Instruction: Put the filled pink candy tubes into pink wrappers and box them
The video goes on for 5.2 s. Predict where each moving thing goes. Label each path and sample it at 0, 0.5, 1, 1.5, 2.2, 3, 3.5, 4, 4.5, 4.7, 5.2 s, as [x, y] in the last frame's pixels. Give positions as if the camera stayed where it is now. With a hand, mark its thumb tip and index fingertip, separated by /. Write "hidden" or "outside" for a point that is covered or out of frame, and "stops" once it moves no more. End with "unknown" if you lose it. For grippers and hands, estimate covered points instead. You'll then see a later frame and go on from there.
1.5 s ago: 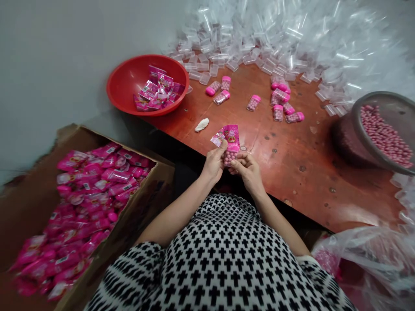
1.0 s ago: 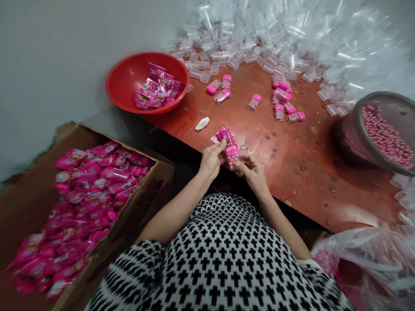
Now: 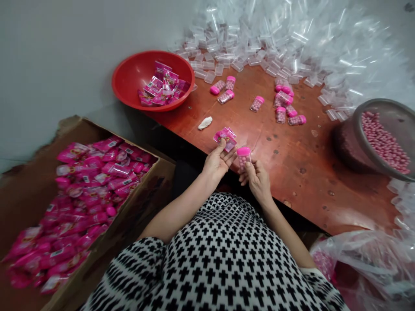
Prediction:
pink-capped candy tube: [244, 159] [238, 157] [240, 157] [239, 155] [236, 153] [228, 148] [115, 159] hidden hidden hidden hidden
pink printed wrapper: [228, 140] [230, 139] [237, 139] [236, 142] [236, 146] [227, 143] [113, 158] hidden hidden hidden hidden
left hand: [226, 139]/[227, 142] [231, 138]/[231, 145] [245, 148]/[240, 154] [243, 149]/[241, 154] [244, 159]/[242, 161] [230, 149]/[231, 155] [134, 161]/[161, 149] [223, 140]/[225, 135] [218, 130]/[218, 127] [210, 120]/[211, 120] [224, 140]/[227, 135]
right hand: [248, 161]/[245, 161] [240, 161]/[238, 160] [242, 160]/[240, 160] [241, 161]/[242, 161] [240, 161]/[242, 160] [232, 156]/[236, 157] [216, 156]/[219, 158] [229, 158]/[230, 164] [236, 153]/[236, 160] stops

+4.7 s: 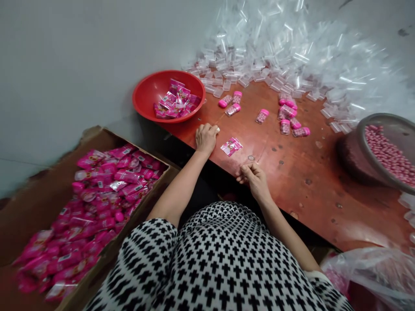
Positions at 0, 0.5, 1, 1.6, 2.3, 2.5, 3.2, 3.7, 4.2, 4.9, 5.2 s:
pink-capped candy tube: [285, 127] [285, 127] [285, 127] [285, 127] [263, 153] [248, 166] [246, 164] [246, 162] [246, 161] [242, 162] [243, 163]
pink printed wrapper: hidden [234, 144] [238, 146] [233, 154] [231, 150] [233, 150] [241, 146] [242, 144] [241, 144] stops
left hand: [218, 131]/[219, 130] [231, 149]/[234, 145] [237, 152]/[238, 145] [237, 155]/[233, 156] [230, 146]/[229, 148] [232, 145]/[230, 149] [249, 151]/[243, 152] [250, 151]/[245, 161] unknown
right hand: [243, 165]/[242, 171] [244, 165]/[243, 171] [243, 147]/[247, 142] [266, 133]/[265, 133] [264, 151]/[261, 157] [249, 167]/[247, 172] [247, 167]/[243, 171] [249, 164]/[244, 170] [247, 164]/[242, 168] [246, 165]/[240, 169] [248, 165]/[241, 172]

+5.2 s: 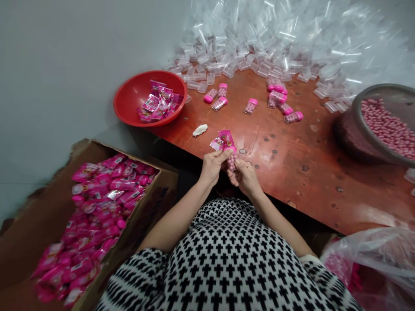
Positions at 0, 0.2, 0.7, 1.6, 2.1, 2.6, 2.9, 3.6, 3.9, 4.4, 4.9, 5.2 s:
pink-capped candy tube: [231, 158] [230, 158] [232, 160] [229, 158] [215, 155] hidden hidden hidden hidden hidden hidden hidden
pink printed wrapper: [226, 141] [225, 141] [227, 145] [227, 150] [214, 149] hidden hidden hidden hidden hidden hidden hidden
pink printed wrapper: hidden hidden hidden hidden hidden [222, 140] [221, 139] [221, 145] [215, 145] [209, 147] stops
left hand: [234, 150]/[232, 157] [233, 148]/[232, 155] [236, 155]/[233, 161] [233, 157]/[232, 166] [213, 158]/[215, 162] [220, 148]/[217, 139] [219, 146]/[221, 141] [219, 143]/[214, 134] [215, 145]/[216, 147] [211, 146]/[209, 151] stops
right hand: [235, 159]/[231, 168] [233, 161]/[229, 166] [235, 163]/[230, 166] [234, 163]/[232, 167] [228, 163]/[231, 163] [230, 160]/[230, 165] [233, 154]/[234, 160] [222, 141]/[228, 136] [222, 139]/[228, 133] [217, 140]/[220, 135] [254, 129]/[256, 126] [289, 112]/[298, 118]

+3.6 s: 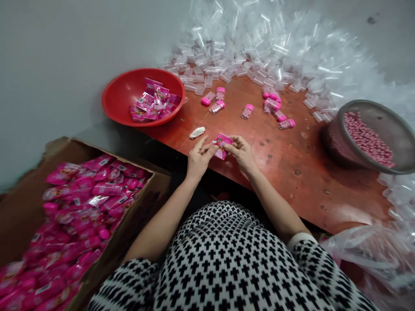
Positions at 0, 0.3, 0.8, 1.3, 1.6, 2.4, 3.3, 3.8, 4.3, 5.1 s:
pink-capped candy tube: [287, 124] [287, 124] [287, 124] [287, 124] [288, 122] [230, 165] stops
pink printed wrapper: [222, 149] [215, 148] [209, 150] [210, 150] [211, 151] [211, 147] [227, 142] [228, 143] [229, 146] [225, 149]
left hand: [220, 147]/[214, 137] [215, 148]/[215, 151] [211, 150]/[209, 154] [209, 152]/[207, 153] [208, 149]/[209, 151] [211, 143]/[212, 147] [230, 146]/[228, 154] [236, 148]/[231, 156] [237, 152]/[234, 158] [230, 154]/[231, 163]
right hand: [224, 144]/[228, 140] [223, 143]/[228, 137] [217, 144]/[219, 139] [252, 134]/[254, 131] [284, 119]/[291, 125] [229, 171]/[230, 171] unknown

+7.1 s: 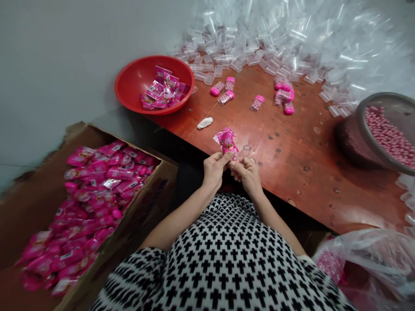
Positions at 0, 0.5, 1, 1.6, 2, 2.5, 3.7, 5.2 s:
pink-capped candy tube: [232, 156] [231, 157] [231, 158] [230, 161] [229, 166] [231, 170] [230, 158] hidden
left hand: [234, 151]/[231, 157] [231, 152]/[230, 158] [232, 155]/[231, 161] [225, 153]/[228, 161] [226, 154]/[228, 163] [231, 160]/[233, 166] [231, 155]/[233, 159] [234, 143]/[231, 138]
right hand: [231, 162]/[233, 165] [229, 165]/[231, 167] [229, 167]/[231, 168] [229, 169]/[229, 172] [239, 164]/[235, 158] [239, 164]/[235, 164] [234, 165]/[237, 163] [237, 136]/[243, 129]

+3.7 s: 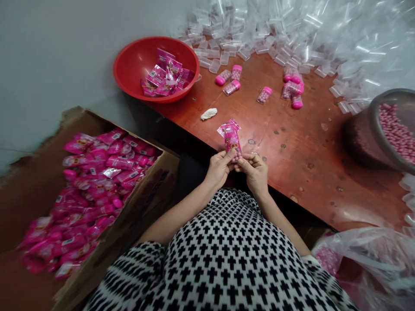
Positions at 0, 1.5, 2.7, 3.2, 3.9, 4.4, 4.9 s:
pink printed wrapper: hidden [238, 126] [219, 126] [216, 125] [221, 133] [217, 140] [226, 133]
pink-capped candy tube: [265, 95] [265, 95] [265, 95] [257, 95] [252, 130] [253, 132] [235, 151]
pink-capped candy tube: [223, 78] [223, 78] [223, 78] [219, 76] [279, 112] stops
pink-capped candy tube: [236, 73] [236, 73] [236, 73] [256, 88] [289, 114] stops
pink-capped candy tube: [231, 87] [231, 87] [231, 87] [256, 96] [300, 111] stops
bunch of pink-capped candy tubes: [293, 85] [293, 85] [271, 102] [279, 110] [305, 145] stops
left hand: [236, 148]/[237, 153] [239, 136]/[235, 131] [222, 128]/[221, 134] [216, 123]/[216, 132] [220, 132]/[218, 137] [213, 134]/[215, 138] [225, 130]/[224, 138]
right hand: [239, 159]/[241, 157] [243, 128]/[248, 122] [266, 104]/[269, 93] [215, 80]/[222, 67] [270, 119]/[270, 118] [255, 134]/[259, 136] [235, 154]/[238, 155]

